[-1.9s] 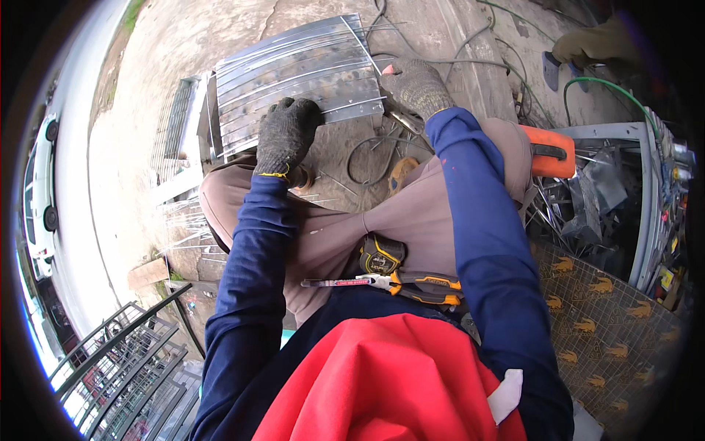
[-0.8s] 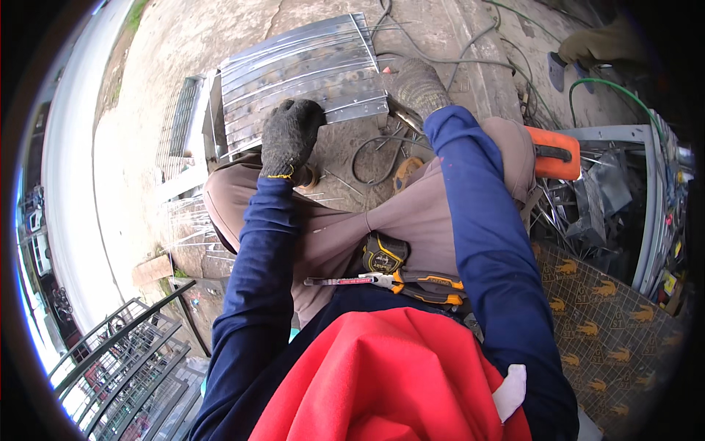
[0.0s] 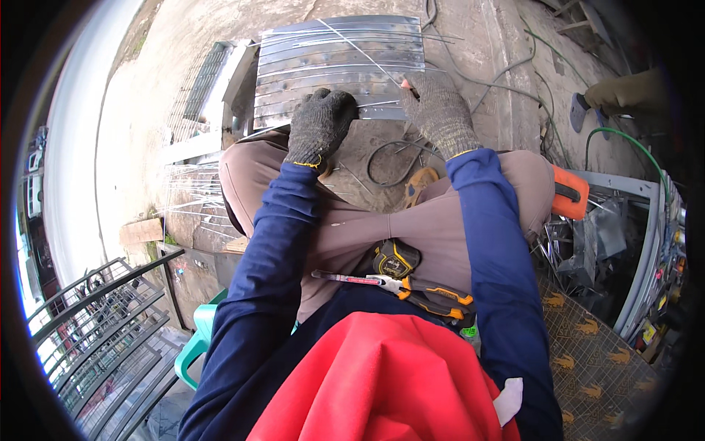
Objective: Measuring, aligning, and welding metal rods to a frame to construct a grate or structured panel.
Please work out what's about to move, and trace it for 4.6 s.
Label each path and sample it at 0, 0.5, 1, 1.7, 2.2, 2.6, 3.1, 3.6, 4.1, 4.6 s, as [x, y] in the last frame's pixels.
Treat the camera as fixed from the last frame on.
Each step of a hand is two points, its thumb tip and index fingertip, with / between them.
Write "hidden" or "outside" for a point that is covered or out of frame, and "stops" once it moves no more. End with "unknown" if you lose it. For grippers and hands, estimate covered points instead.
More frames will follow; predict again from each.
short thin metal rod: [362, 52] [363, 88] [380, 84] [348, 84] [357, 78] [356, 74] [437, 57] [419, 58] [417, 41] [419, 43]
short thin metal rod: hidden hidden hidden [230, 77] [246, 67] stops
left hand: [351, 110]/[349, 106] [210, 116]/[215, 111] [283, 142]/[285, 131] [237, 74]/[243, 80] [256, 56]/[259, 67] [245, 60]/[245, 64] [314, 80]/[311, 70] [399, 97]/[402, 83] [419, 70]/[419, 46] [418, 82]/[423, 58]
right hand: [403, 91]/[410, 86] [403, 102]/[406, 92] [419, 109]/[421, 99] [403, 107]/[407, 102] [407, 103]/[412, 96] [410, 101]/[416, 96] [452, 113]/[454, 113] [432, 95]/[436, 96] [421, 91]/[428, 87] [421, 91]/[427, 87]

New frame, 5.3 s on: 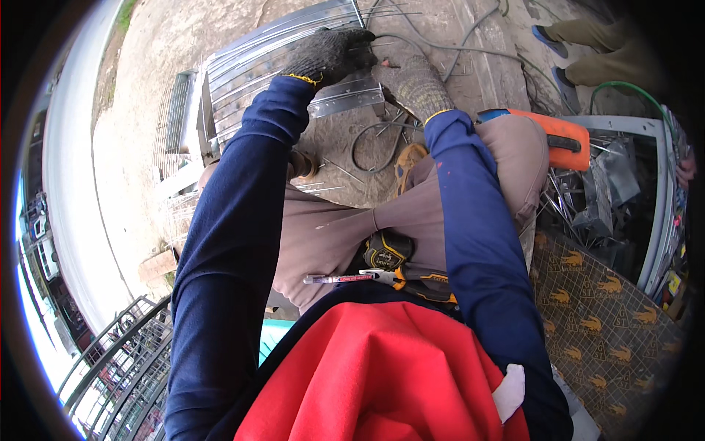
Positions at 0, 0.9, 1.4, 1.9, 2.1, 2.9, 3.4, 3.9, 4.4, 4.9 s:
short thin metal rod: [361, 22] [365, 25] [363, 23] [365, 25] [365, 24] [364, 24] [364, 24] [311, 32] [321, 35] [370, 31]
left hand: [369, 61]/[370, 38] [382, 63]/[375, 38] [381, 63]/[373, 38] [376, 62]/[371, 37] [377, 62]/[371, 35] [376, 60]/[371, 35] [375, 60]/[371, 35] [341, 93]/[328, 65] [334, 107]/[329, 92] [361, 64]/[357, 44]
right hand: [373, 72]/[384, 63] [382, 69]/[393, 67] [383, 68]/[392, 70] [380, 70]/[390, 69] [380, 70]/[389, 69] [378, 71]/[388, 67] [377, 70]/[386, 66] [357, 82]/[364, 72] [363, 83]/[370, 74] [377, 69]/[389, 67]

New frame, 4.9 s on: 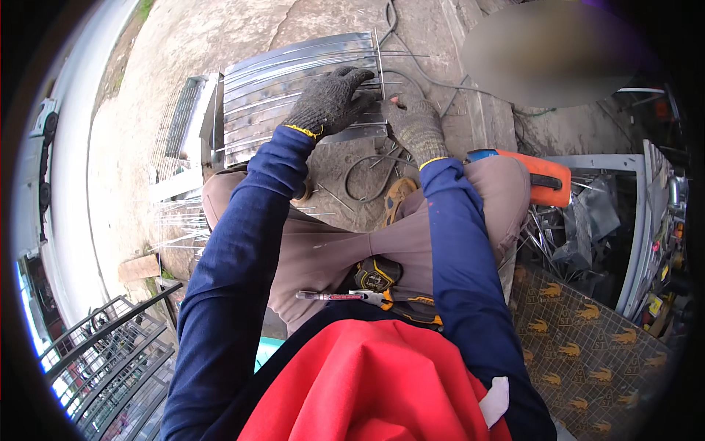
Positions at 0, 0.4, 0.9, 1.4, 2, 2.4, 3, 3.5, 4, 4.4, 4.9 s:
left hand: [371, 99]/[369, 79] [376, 99]/[379, 71] [377, 98]/[381, 71] [378, 100]/[386, 73] [385, 98]/[385, 76] [385, 97]/[383, 72] [307, 146]/[309, 131] [318, 164]/[311, 132] [314, 164]/[304, 129] [313, 163]/[306, 126] [344, 124]/[345, 102]

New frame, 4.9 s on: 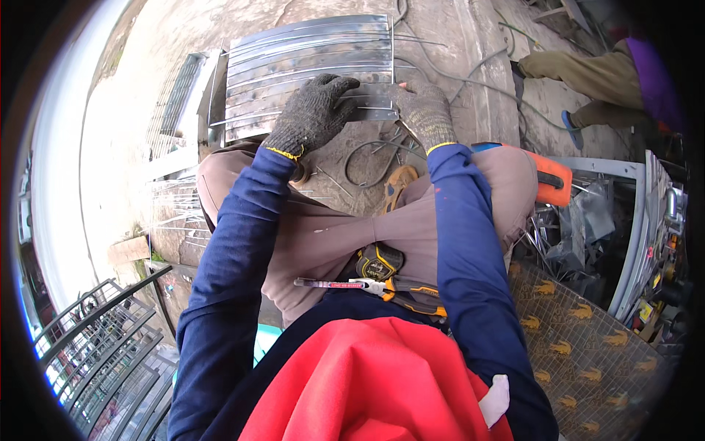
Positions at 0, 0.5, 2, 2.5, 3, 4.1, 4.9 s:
welding electrode holder with electrode: hidden hidden hidden hidden hidden [501, 281] [460, 289]
left hand: [354, 105]/[356, 82] [390, 80]/[395, 59] [388, 83]/[397, 62] [393, 82]/[397, 56] [388, 80]/[395, 55] [375, 76]/[385, 54] [372, 75]/[383, 54]
right hand: [390, 90]/[399, 90] [390, 92]/[397, 94] [390, 98]/[398, 93] [388, 96]/[397, 94] [390, 96]/[396, 92] [596, 215]/[592, 209] [481, 282]/[472, 281]

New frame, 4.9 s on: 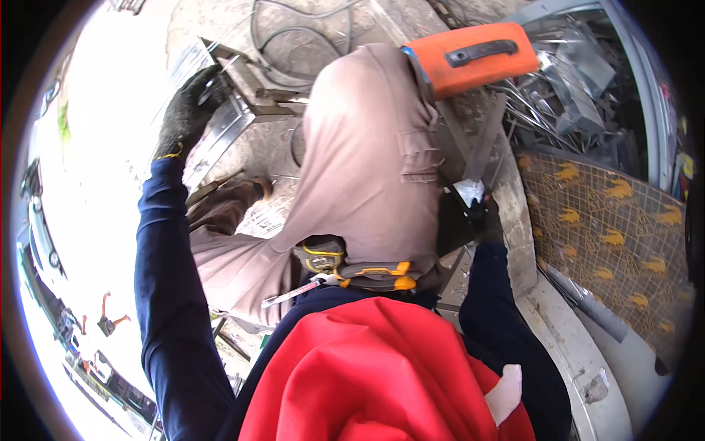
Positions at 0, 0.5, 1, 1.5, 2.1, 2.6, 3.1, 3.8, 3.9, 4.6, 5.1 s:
welding electrode holder with electrode: [477, 209] [554, 215] [518, 113] [435, 69] [409, 52] [414, 46] [423, 45] [476, 68] [476, 70] [359, 75] [362, 76]
right hand: [491, 196]/[481, 199] [542, 207]/[538, 207] [489, 141]/[497, 127] [438, 136]/[450, 104] [436, 96]/[432, 74] [440, 99]/[438, 71] [440, 106]/[437, 74] [476, 127]/[476, 101] [480, 123]/[482, 96] [473, 133]/[474, 103] unknown

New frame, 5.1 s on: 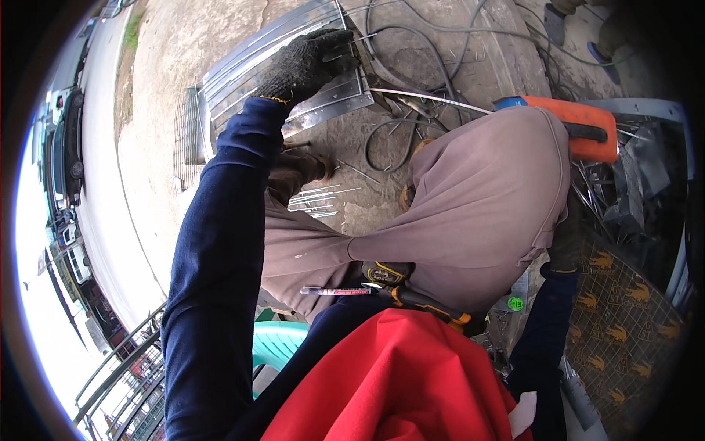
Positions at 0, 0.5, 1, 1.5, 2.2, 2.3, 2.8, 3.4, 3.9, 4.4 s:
short thin metal rod: [351, 44] [351, 44] [351, 45] [350, 45] [344, 27] [342, 23] [350, 42] stops
left hand: [347, 66]/[354, 37] [347, 65]/[350, 36] [350, 62]/[352, 35] [349, 63]/[349, 38] [343, 61]/[342, 38] [342, 62]/[341, 42] [334, 62]/[338, 46] [338, 53]/[344, 38] stops

